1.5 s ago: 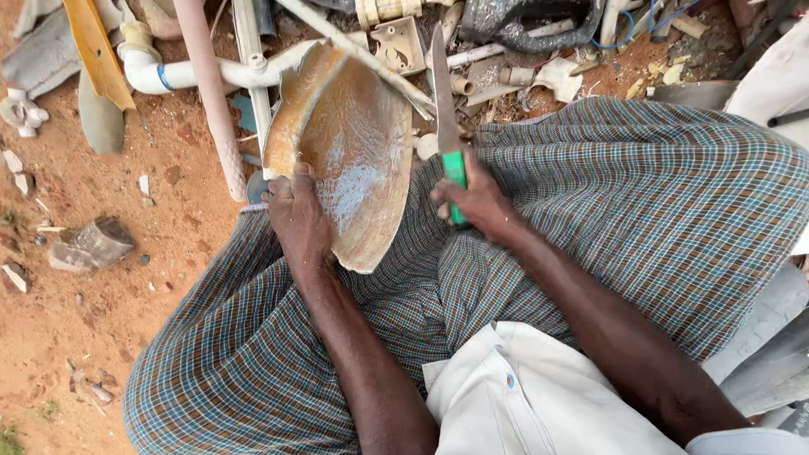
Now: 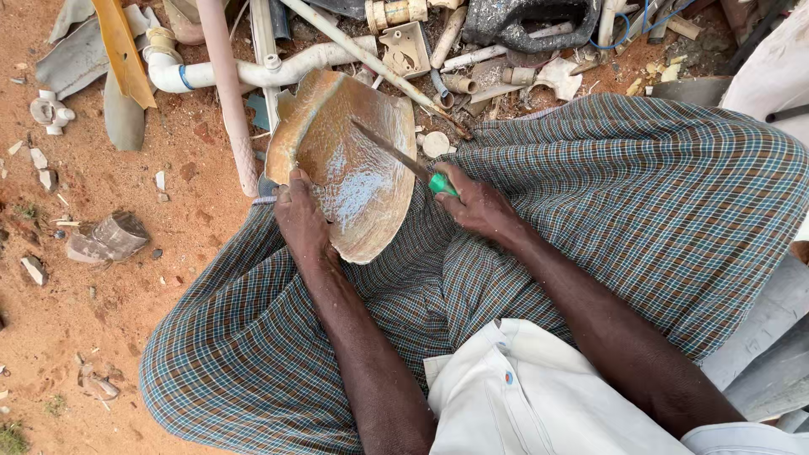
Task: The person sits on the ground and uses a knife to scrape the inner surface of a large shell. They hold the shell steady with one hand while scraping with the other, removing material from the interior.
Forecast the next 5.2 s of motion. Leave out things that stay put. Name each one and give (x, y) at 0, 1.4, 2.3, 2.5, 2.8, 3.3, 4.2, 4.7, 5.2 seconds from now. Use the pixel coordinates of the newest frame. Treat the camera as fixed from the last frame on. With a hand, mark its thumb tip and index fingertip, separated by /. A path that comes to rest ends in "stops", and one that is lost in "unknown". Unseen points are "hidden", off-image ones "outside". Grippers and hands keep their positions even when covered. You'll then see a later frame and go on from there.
knife with green handle: (415, 167) (423, 181) (412, 206) (418, 189) (420, 190) (419, 207) (419, 187) (411, 200) (410, 186)
left hand: (293, 174)/(315, 186) (304, 175)/(323, 178) (297, 172)/(320, 184) (295, 172)/(315, 172) (301, 171)/(324, 180) (302, 170)/(324, 178) (302, 165)/(327, 178) (298, 167)/(319, 169) (299, 165)/(323, 178)
right hand: (443, 199)/(439, 172) (443, 205)/(437, 196) (440, 213)/(431, 195) (439, 216)/(426, 194) (443, 218)/(428, 189) (450, 220)/(431, 191) (450, 210)/(431, 184) (441, 215)/(420, 185) (440, 218)/(427, 188)

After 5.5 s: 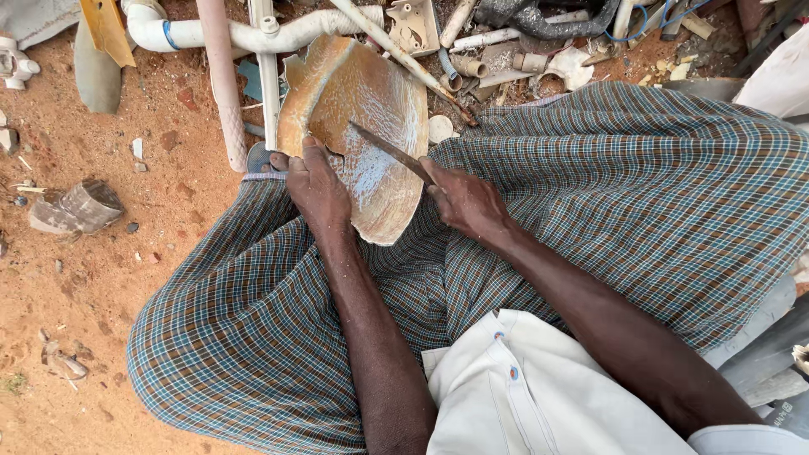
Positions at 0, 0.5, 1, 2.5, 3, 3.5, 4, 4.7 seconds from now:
knife with green handle: (415, 166) (412, 170) (410, 167) (411, 143) (400, 161) (405, 145) (411, 133) (411, 142)
right hand: (429, 193)/(424, 173) (431, 187)/(422, 156) (421, 176)/(415, 143) (419, 175)/(415, 144) (423, 171)/(413, 141) (418, 165)/(413, 133) (431, 170)/(423, 138) (429, 181)/(426, 161)

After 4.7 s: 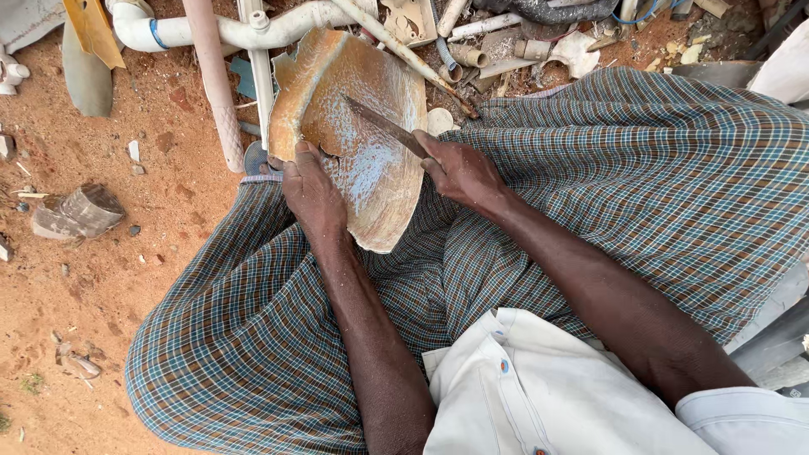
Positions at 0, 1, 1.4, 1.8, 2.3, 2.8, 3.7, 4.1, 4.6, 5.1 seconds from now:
knife with green handle: (410, 140) (404, 125) (401, 133) (409, 132) (408, 135) (398, 133) (404, 125) (390, 134) (410, 120) (396, 132)
right hand: (429, 180)/(426, 160) (412, 154)/(409, 120) (413, 157)/(408, 121) (418, 162)/(416, 127) (420, 156)/(417, 121) (412, 159)/(410, 123) (410, 146)/(409, 108) (413, 153)/(414, 121) (418, 145)/(421, 115) (416, 148)/(419, 115)

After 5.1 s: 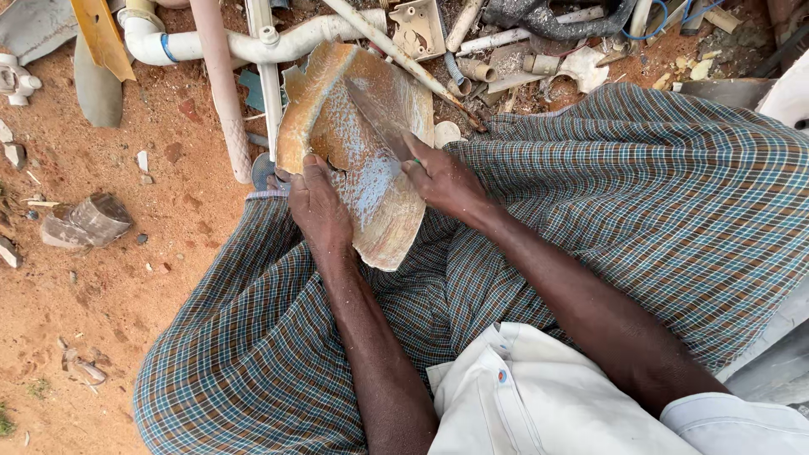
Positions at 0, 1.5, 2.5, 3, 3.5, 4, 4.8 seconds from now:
knife with green handle: (397, 144) (399, 131) (411, 127) (410, 132) (421, 134) (408, 123) (412, 116)
left hand: (306, 158)/(331, 166) (308, 159)/(333, 175) (309, 155)/(333, 171) (302, 153)/(328, 161) (312, 158)/(338, 173) (313, 158)/(335, 168) (312, 155)/(328, 148)
right hand: (418, 161)/(420, 126) (411, 156)/(410, 119) (420, 148)/(423, 117) (420, 140)/(425, 110) (420, 140)/(425, 109) (419, 146)/(426, 118) (421, 139)/(426, 109)

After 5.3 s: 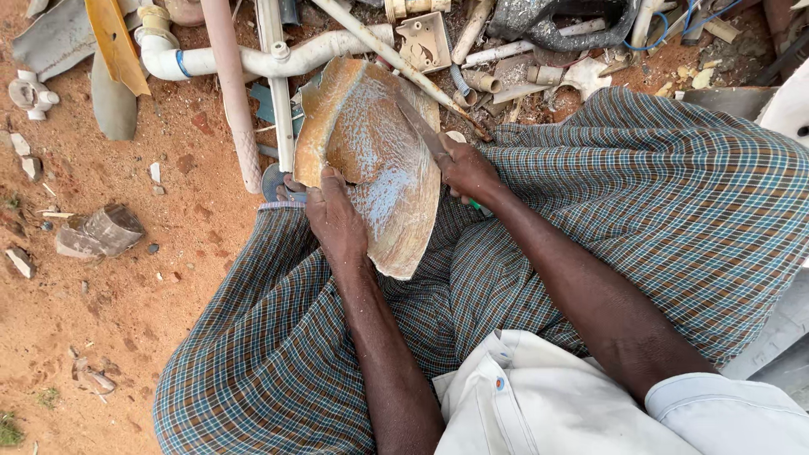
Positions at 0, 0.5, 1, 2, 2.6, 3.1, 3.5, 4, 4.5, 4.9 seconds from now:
knife with green handle: (435, 147) (421, 135) (407, 124) (427, 138) (418, 143) (414, 163) (415, 147) (439, 156) (432, 153) (431, 154)
left hand: (322, 168)/(339, 165) (325, 165)/(343, 164) (327, 171)/(344, 170) (326, 169)/(349, 182) (326, 166)/(349, 177) (317, 161)/(343, 175) (321, 168)/(342, 188) (320, 169)/(336, 165) (320, 166)/(342, 177) (318, 166)/(338, 174)
right hand: (431, 145)/(436, 117) (428, 146)/(434, 118) (421, 148)/(426, 117) (430, 161)/(435, 131) (424, 160)/(426, 121) (430, 178)/(430, 140) (432, 176)/(433, 146) (441, 162)/(445, 135) (439, 167)/(442, 139) (439, 176)/(441, 148)

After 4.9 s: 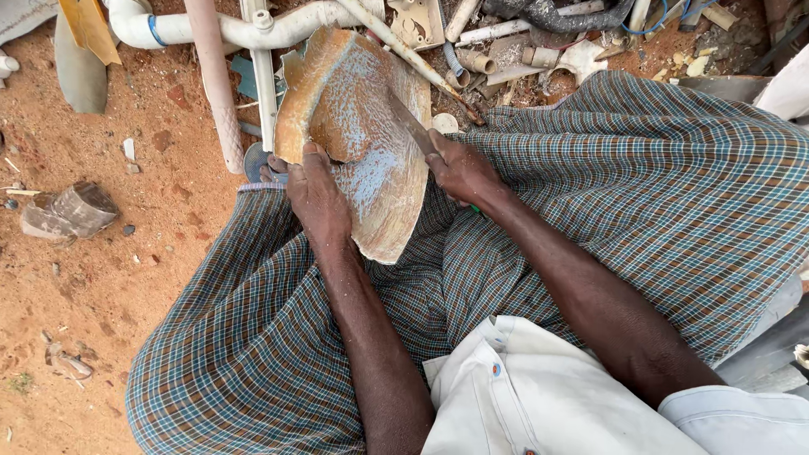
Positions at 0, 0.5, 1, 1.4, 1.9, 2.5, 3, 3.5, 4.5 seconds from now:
knife with green handle: (425, 144) (417, 131) (421, 124) (422, 131) (436, 142) (420, 132) (429, 135) (444, 135) (440, 130)
right hand: (432, 166)/(435, 138) (428, 149)/(434, 121) (433, 138)/(438, 114) (433, 145)/(437, 118) (436, 148)/(442, 124) (435, 157)/(439, 127) (438, 152)/(443, 125) (439, 139)/(446, 120) (435, 126)/(447, 113)

